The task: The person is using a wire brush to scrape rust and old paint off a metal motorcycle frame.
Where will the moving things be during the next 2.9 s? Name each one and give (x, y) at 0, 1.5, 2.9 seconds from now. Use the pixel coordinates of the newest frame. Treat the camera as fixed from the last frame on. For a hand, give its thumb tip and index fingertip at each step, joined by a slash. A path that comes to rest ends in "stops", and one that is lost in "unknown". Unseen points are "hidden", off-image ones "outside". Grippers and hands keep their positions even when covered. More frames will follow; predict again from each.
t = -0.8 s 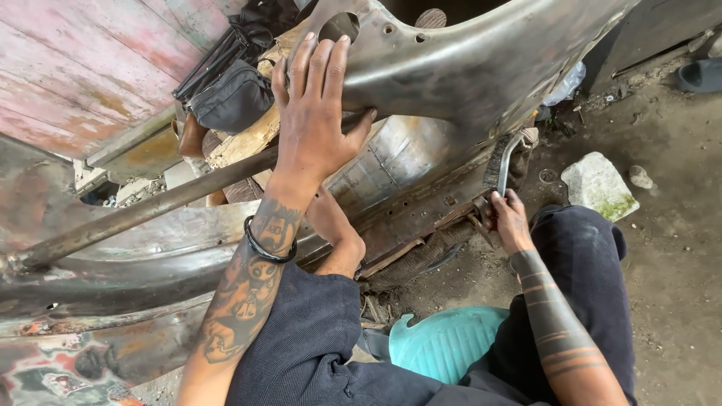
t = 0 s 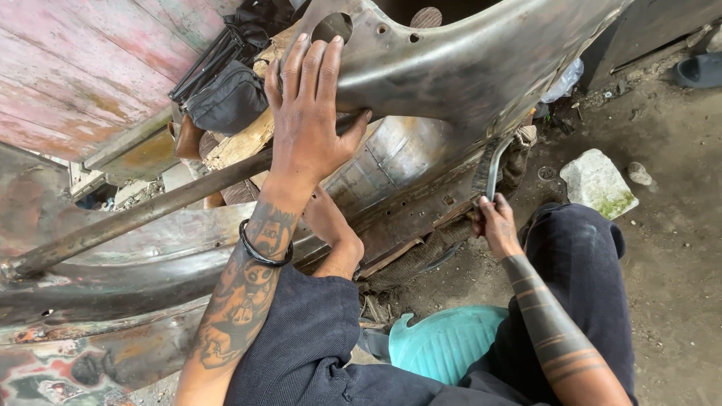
wire brush with metal handle: (492, 173) (492, 174) (461, 195)
right hand: (483, 199)/(484, 202) (481, 198)/(485, 206) (455, 217)/(456, 222)

